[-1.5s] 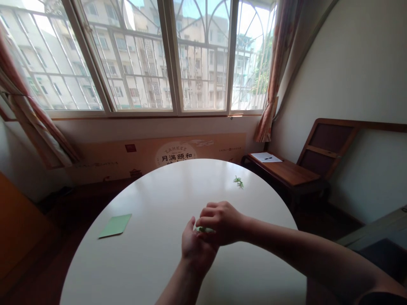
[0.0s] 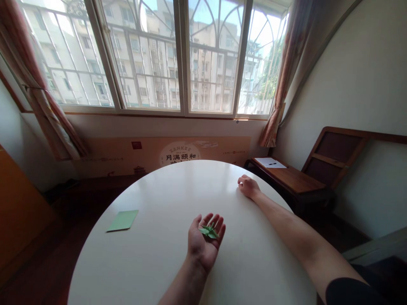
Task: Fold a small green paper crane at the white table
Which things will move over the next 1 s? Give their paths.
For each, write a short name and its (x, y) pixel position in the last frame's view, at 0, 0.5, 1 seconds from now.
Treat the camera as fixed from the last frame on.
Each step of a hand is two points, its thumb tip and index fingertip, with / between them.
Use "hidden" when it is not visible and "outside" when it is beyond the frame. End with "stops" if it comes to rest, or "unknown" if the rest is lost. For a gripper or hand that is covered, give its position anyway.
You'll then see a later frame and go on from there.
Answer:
right hand: (237, 183)/(238, 180) (226, 179)/(222, 181) (234, 182)/(232, 179)

